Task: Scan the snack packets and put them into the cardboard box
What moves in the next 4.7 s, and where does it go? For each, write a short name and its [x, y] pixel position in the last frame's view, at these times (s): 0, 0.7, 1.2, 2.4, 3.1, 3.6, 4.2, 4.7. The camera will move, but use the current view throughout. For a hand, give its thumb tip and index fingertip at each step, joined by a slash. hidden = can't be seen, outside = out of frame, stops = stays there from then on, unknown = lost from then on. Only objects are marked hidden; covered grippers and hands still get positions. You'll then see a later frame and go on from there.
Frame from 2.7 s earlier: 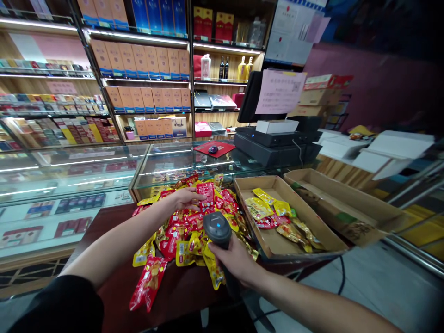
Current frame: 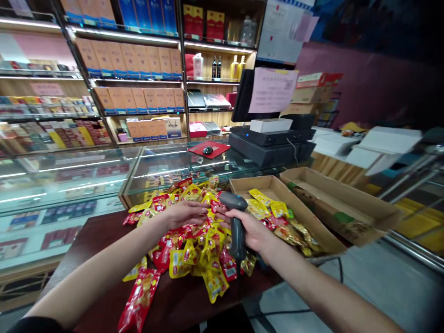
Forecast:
handheld barcode scanner: [236, 220] [219, 224] [222, 216] [221, 235] [217, 245] [222, 228] [251, 215] [325, 222]
red snack packet: hidden [193, 228] [197, 217] [196, 200] [198, 197] [198, 200] [227, 208] [288, 209]
left hand: [206, 211]/[210, 206] [194, 235]/[196, 222] [188, 225]/[194, 215] [200, 205]/[192, 201] [201, 204]/[198, 201] [200, 206]/[195, 202] [225, 210]/[224, 207] [285, 209]/[283, 205]
right hand: [226, 214]/[225, 207] [210, 220]/[209, 216] [213, 212]/[212, 207] [207, 241]/[209, 238] [202, 248]/[208, 249] [210, 231]/[211, 227] [241, 210]/[242, 206] [314, 214]/[316, 211]

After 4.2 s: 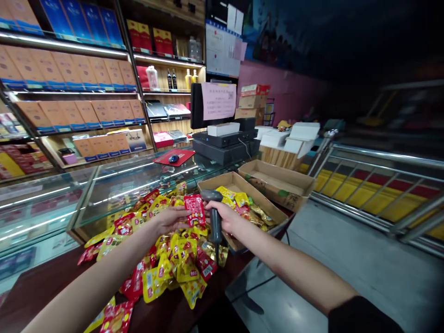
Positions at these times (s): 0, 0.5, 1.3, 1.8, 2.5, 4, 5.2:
handheld barcode scanner: [214, 211] [268, 201] [231, 204] [179, 222] [165, 240] [194, 221] [184, 238]
red snack packet: [195, 210] [243, 198] [244, 208] [245, 214] stops
red snack packet: hidden hidden hidden [138, 243] [141, 246] [169, 224] [164, 196]
left hand: [192, 213]/[191, 210] [240, 198]/[240, 195] [201, 199]/[202, 195] [144, 222]/[148, 215] [140, 245]/[140, 246] [168, 226]/[164, 225] [166, 200]/[166, 197]
right hand: [205, 208]/[205, 205] [260, 197]/[261, 194] [223, 201]/[220, 196] [170, 222]/[168, 218] [155, 241]/[153, 237] [185, 224]/[184, 217] [171, 249]/[177, 254]

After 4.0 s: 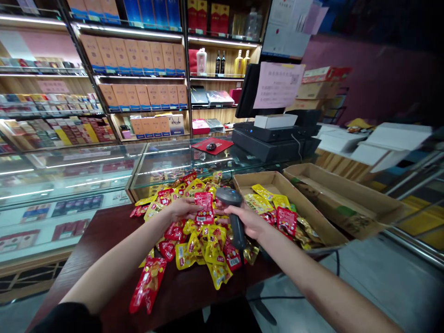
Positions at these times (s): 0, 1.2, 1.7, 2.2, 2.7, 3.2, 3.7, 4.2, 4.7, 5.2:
handheld barcode scanner: [233, 212] [226, 225] [234, 208] [247, 206] [318, 212] [258, 208] [207, 220] [232, 223] [240, 221] [230, 217]
red snack packet: [204, 207] [204, 180] [204, 187] [223, 202] [283, 219] stops
yellow snack packet: hidden hidden hidden hidden hidden hidden hidden [208, 233] [213, 219] [209, 225]
left hand: [205, 209]/[200, 207] [208, 184]/[207, 182] [205, 189]/[203, 186] [229, 201]/[226, 199] [285, 204]/[279, 202] [225, 195]/[225, 193] [187, 234]/[191, 230] [212, 247]/[211, 230] [209, 235]/[215, 213] [203, 226]/[214, 227]
right hand: [224, 211]/[222, 205] [213, 231]/[217, 237] [221, 210]/[222, 206] [243, 202]/[244, 201] [310, 207]/[310, 202] [250, 205]/[245, 199] [202, 231]/[196, 220] [224, 230]/[222, 220] [230, 226]/[227, 215] [224, 220]/[219, 210]

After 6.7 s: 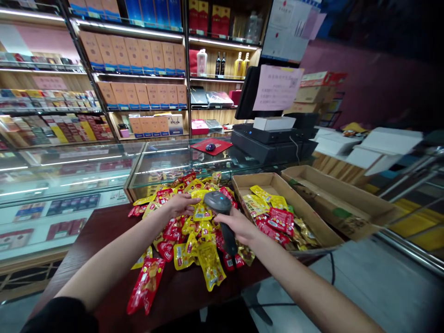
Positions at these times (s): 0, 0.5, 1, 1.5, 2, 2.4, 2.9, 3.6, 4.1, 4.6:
handheld barcode scanner: [222, 214] [220, 235] [220, 232] [229, 218] [257, 202] [288, 188] [238, 196] [191, 240] [204, 231] [221, 213]
yellow snack packet: [201, 203] [202, 192] [201, 192] [203, 198] [238, 193] [263, 190] hidden hidden hidden hidden
red snack packet: [146, 285] [146, 285] [146, 285] [146, 285] [146, 285] [146, 285] [146, 285] [146, 288] [164, 246] [202, 215]
left hand: [202, 200]/[192, 199] [203, 191]/[194, 190] [201, 191]/[195, 189] [204, 195]/[195, 194] unknown
right hand: [214, 220]/[211, 212] [208, 243]/[212, 243] [208, 239]/[213, 247] [216, 221]/[217, 216] [250, 197]/[245, 194] [280, 182]/[277, 180] [232, 195]/[228, 191] [186, 255]/[180, 244] [200, 241]/[192, 229] [214, 215]/[211, 208]

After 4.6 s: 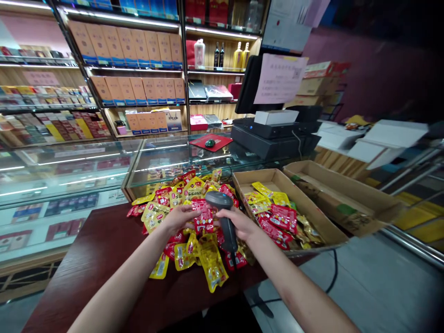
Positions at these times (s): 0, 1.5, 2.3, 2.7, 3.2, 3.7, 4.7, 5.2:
handheld barcode scanner: [223, 213] [211, 230] [287, 195] [313, 183] [251, 189] [202, 212] [203, 216] [217, 212]
red snack packet: [203, 216] [195, 191] [259, 190] [285, 193] [280, 194] [276, 194] stops
red snack packet: hidden hidden hidden hidden hidden [174, 221] [176, 220] [196, 216]
left hand: [202, 212]/[199, 213] [197, 191]/[195, 188] [261, 184]/[261, 184] [289, 176]/[285, 176] [231, 184]/[230, 182] [177, 205]/[177, 199] [177, 217]/[178, 213] [194, 212]/[193, 210]
right hand: [216, 215]/[212, 207] [200, 239]/[200, 239] [276, 191]/[277, 191] [301, 179]/[304, 179] [243, 186]/[240, 184] [192, 214]/[192, 211] [194, 221]/[192, 214] [209, 217]/[207, 211]

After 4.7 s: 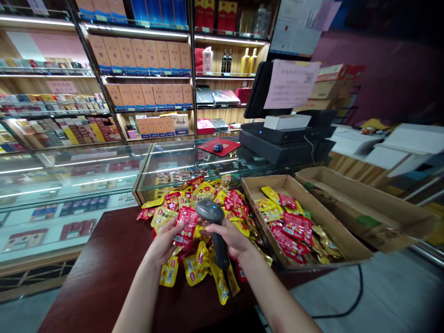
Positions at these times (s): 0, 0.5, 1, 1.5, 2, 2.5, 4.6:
handheld barcode scanner: [214, 224] [228, 220] [234, 242] [235, 245] [239, 218] [263, 203] [187, 231]
red snack packet: [186, 227] [205, 223] [209, 195] [211, 194] [212, 207] [237, 201] [273, 202]
pale yellow snack packet: [162, 219] [162, 219] hidden hidden hidden hidden [164, 234]
left hand: [187, 224]/[188, 219] [205, 219]/[203, 217] [212, 195]/[209, 192] [214, 194]/[209, 191] [213, 205]/[211, 202] [239, 195]/[235, 194] [161, 236]/[154, 229]
right hand: [205, 229]/[203, 221] [220, 225]/[218, 218] [221, 251]/[227, 255] [223, 253]/[228, 261] [230, 215]/[227, 209] [255, 198]/[253, 197] [179, 228]/[179, 226]

